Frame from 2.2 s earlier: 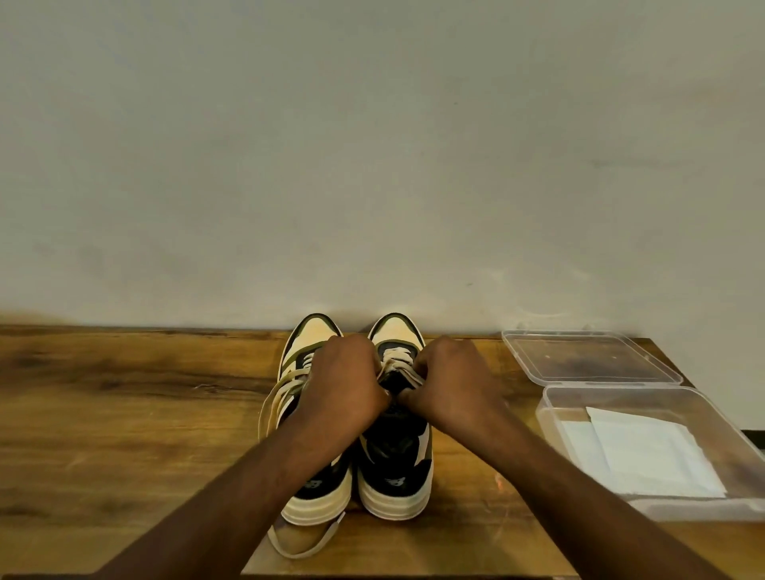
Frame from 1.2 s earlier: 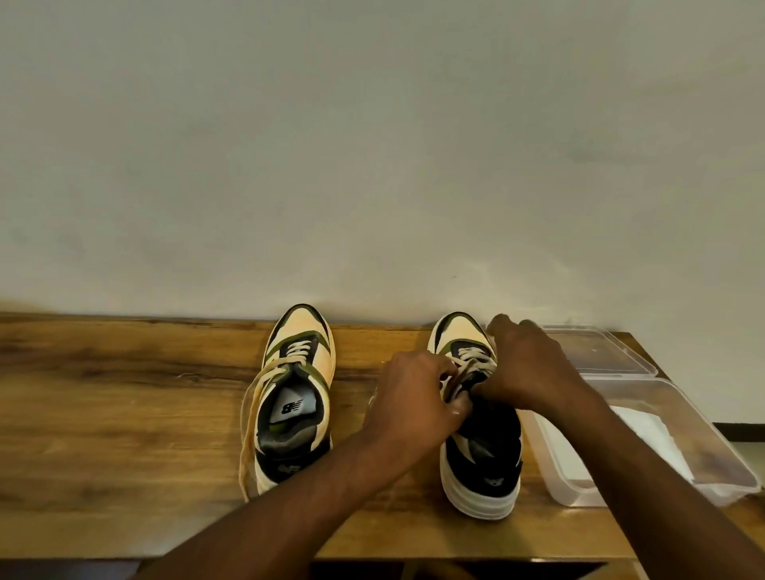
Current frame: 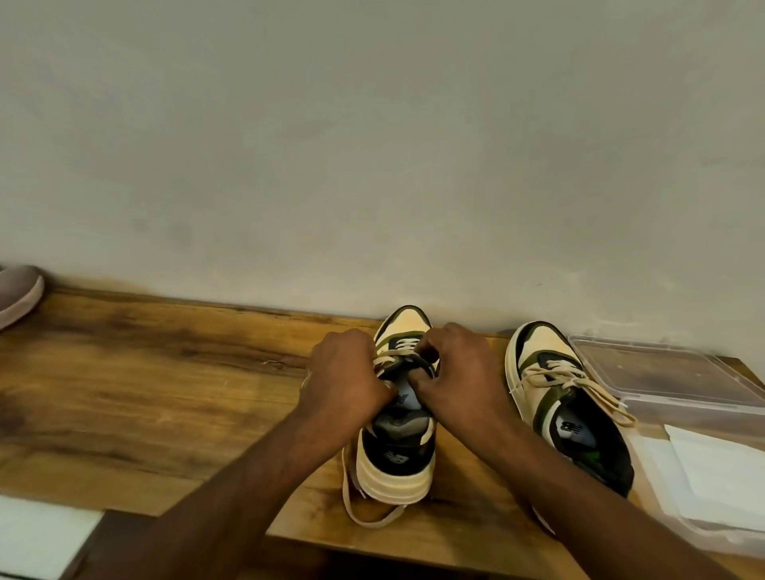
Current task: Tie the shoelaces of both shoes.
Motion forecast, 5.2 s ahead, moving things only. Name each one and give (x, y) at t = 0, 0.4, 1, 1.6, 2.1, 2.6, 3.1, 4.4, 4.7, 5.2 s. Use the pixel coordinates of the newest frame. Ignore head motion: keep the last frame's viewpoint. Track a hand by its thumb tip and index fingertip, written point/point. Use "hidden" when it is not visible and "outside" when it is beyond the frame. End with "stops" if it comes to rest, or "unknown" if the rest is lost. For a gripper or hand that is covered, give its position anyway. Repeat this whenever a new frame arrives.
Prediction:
cream, green and black sneaker: (399, 404) (443, 417) (431, 421) (423, 418) (419, 419) (422, 418) (427, 418) (443, 414) (466, 385) (470, 384)
left hand: (394, 384)/(375, 372) (444, 392)/(426, 378) (432, 399)/(411, 383) (381, 349)/(379, 335) (413, 382)/(408, 378) (419, 368)/(415, 381) (420, 351)/(417, 353) (458, 238)/(456, 233) (485, 207)/(484, 198) (459, 186)/(446, 158)
right hand: (412, 372)/(417, 360) (449, 387)/(456, 366) (432, 388)/(445, 370) (427, 378)/(437, 376) (436, 363)/(437, 369) (425, 367)/(441, 378) (447, 339)/(450, 343) (493, 234)/(482, 242) (519, 197)/(509, 204) (522, 188)/(518, 183)

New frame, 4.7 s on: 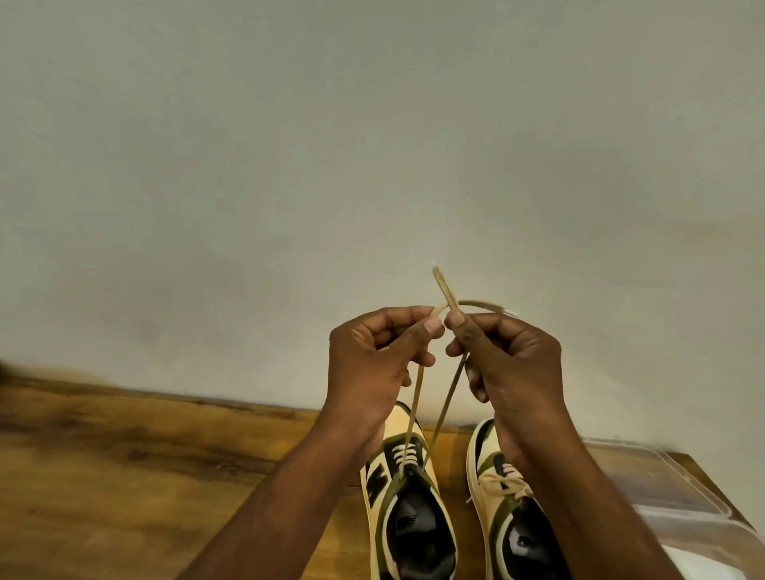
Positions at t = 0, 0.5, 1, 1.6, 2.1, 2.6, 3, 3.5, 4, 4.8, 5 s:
cream, green and black sneaker: (409, 502) (410, 503) (420, 504) (408, 489) (403, 489) (394, 489) (392, 494) (390, 497) (403, 508) stops
left hand: (433, 322)/(432, 313) (407, 309)/(399, 281) (427, 310)/(424, 291) (419, 305)/(417, 288) (412, 300)/(409, 292) (409, 295)/(406, 288) (398, 297)/(398, 287) (369, 299)/(373, 295) (332, 323)/(337, 320) (275, 371)/(275, 373) (271, 382)/(269, 384)
right hand: (460, 315)/(453, 318) (463, 307)/(460, 301) (451, 314)/(444, 302) (457, 298)/(434, 299) (428, 308)/(426, 291) (429, 309)/(437, 301) (411, 316)/(418, 294) (464, 290)/(469, 288) (493, 329)/(509, 330) (533, 408)/(535, 405) (546, 421)/(545, 421)

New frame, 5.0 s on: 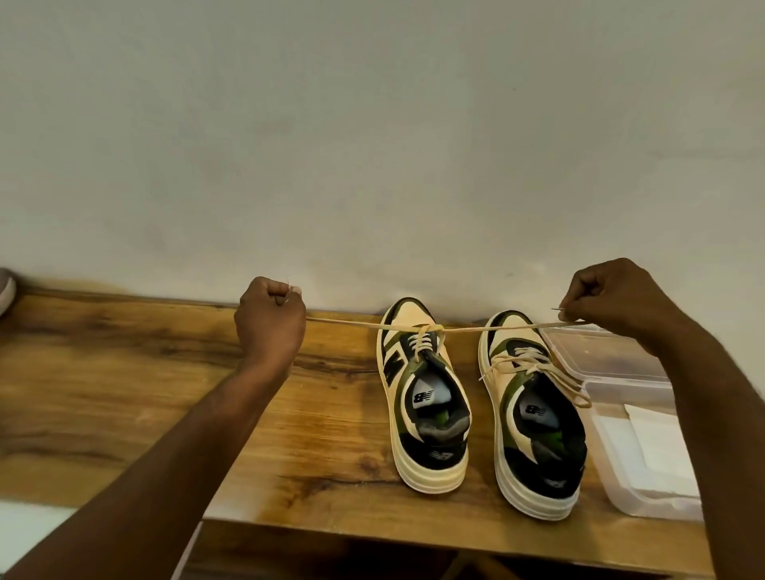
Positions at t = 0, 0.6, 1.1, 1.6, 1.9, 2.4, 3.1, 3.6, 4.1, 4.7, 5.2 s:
left hand: (290, 287)/(289, 289) (273, 337)/(269, 339) (372, 348)/(362, 330) (412, 356)/(409, 355) (379, 364)/(386, 366) (392, 372)/(389, 373) (385, 339)/(387, 359) (397, 318)/(409, 328) (409, 320)/(414, 319) (417, 329)/(411, 317) (416, 330)/(409, 327)
right hand: (568, 317)/(567, 315) (603, 335)/(602, 337) (477, 339)/(468, 325) (435, 354)/(436, 353) (435, 352)/(441, 359) (453, 354)/(464, 360) (450, 347)/(462, 363) (450, 323)/(442, 331) (428, 319)/(424, 317) (429, 326)/(424, 317) (425, 328)/(419, 321)

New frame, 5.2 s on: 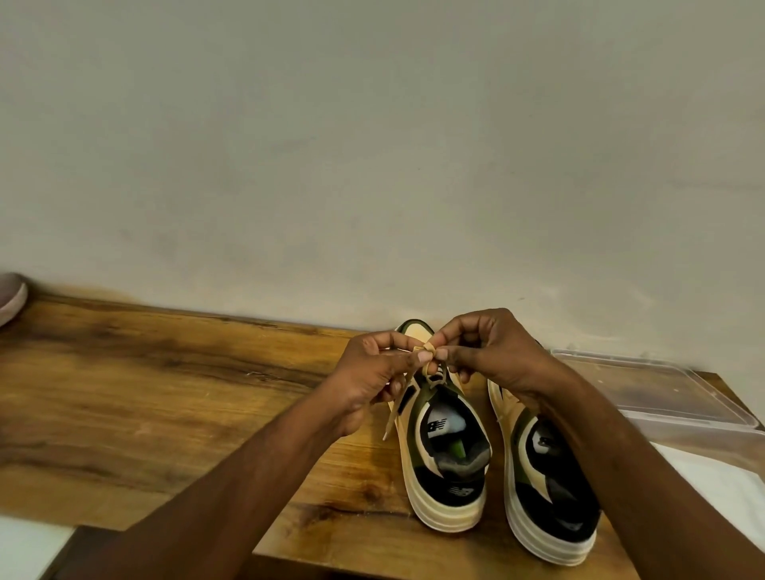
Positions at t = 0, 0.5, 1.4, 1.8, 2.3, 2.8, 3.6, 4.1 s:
left hand: (429, 356)/(422, 352) (435, 353)/(423, 354) (430, 354)/(424, 348) (425, 355)/(421, 350) (421, 353)/(418, 352) (422, 356)/(419, 357) (403, 375)/(407, 379) (390, 382)/(395, 386)
right hand: (439, 354)/(433, 347) (441, 340)/(438, 341) (436, 356)/(429, 359) (430, 376)/(427, 372) (428, 366)/(426, 350) (435, 370)/(437, 373) (499, 392)/(505, 383) (503, 405)/(510, 397)

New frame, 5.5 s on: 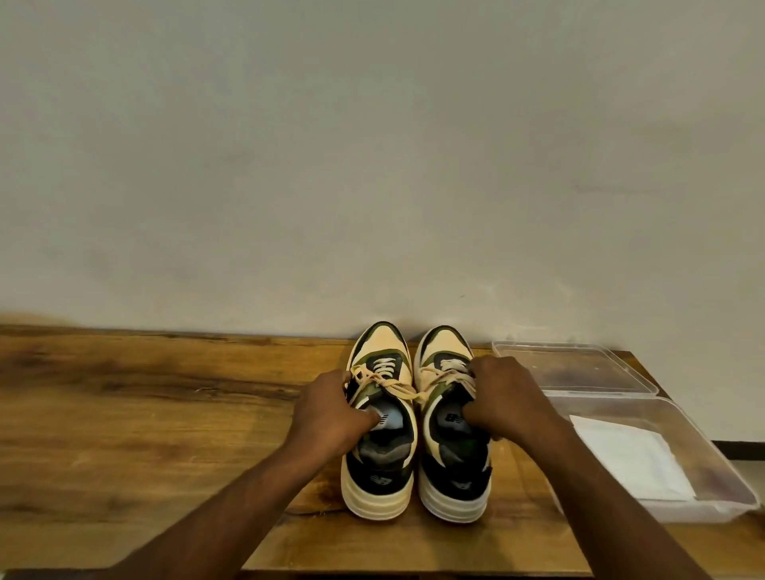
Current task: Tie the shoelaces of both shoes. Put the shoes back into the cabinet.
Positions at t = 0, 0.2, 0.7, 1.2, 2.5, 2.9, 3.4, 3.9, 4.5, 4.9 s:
cream, green and black sneaker: (379, 421) (368, 418) (368, 420) (368, 421) (367, 419) (364, 418) (328, 452) (245, 563) outside outside
cream, green and black sneaker: (451, 423) (436, 422) (438, 421) (437, 425) (433, 421) (433, 421) (392, 447) (336, 554) outside outside
left hand: (379, 413)/(360, 379) (368, 409)/(350, 375) (366, 412)/(347, 388) (348, 423)/(346, 397) (357, 414)/(350, 394) (348, 411)/(336, 390) (308, 449)/(296, 418) (215, 563)/(212, 514) outside outside
right hand: (461, 414)/(468, 382) (445, 411)/(453, 383) (434, 420)/(460, 389) (426, 424)/(452, 406) (426, 418)/(450, 409) (430, 423)/(453, 409) (394, 448)/(412, 433) (364, 536)/(363, 521) outside outside

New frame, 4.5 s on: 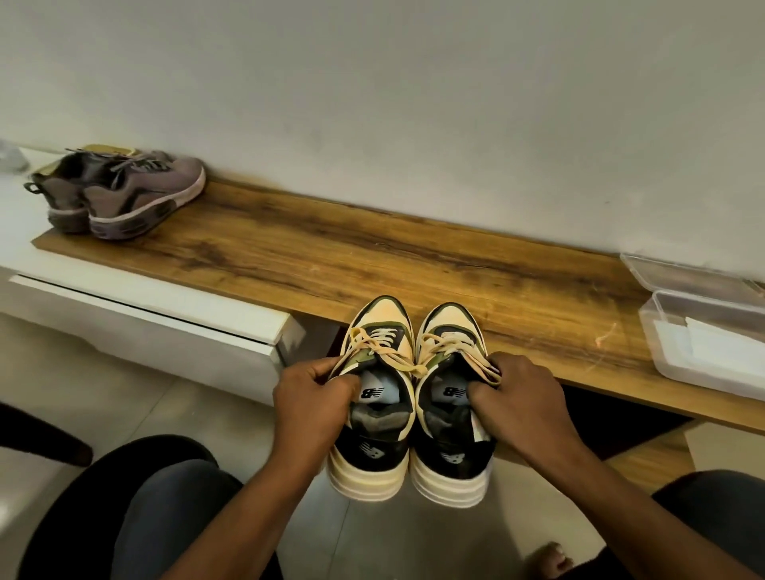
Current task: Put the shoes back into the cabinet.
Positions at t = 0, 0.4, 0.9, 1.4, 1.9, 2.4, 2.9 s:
cream, green and black sneaker: (375, 397) (337, 463) (358, 432) (377, 400) (383, 391) (390, 387) (387, 381)
cream, green and black sneaker: (452, 402) (422, 466) (427, 440) (427, 409) (423, 401) (427, 397) (422, 390)
left hand: (358, 387)/(371, 356) (311, 447)/(325, 420) (342, 420)/(352, 419) (368, 393)/(375, 381) (374, 384)/(370, 369) (381, 378)/(377, 364) (382, 382)/(373, 366)
right hand: (474, 385)/(483, 391) (448, 442)/(458, 448) (453, 422)/(453, 427) (437, 400)/(442, 404) (437, 400)/(446, 397) (446, 388)/(452, 388) (431, 387)/(440, 387)

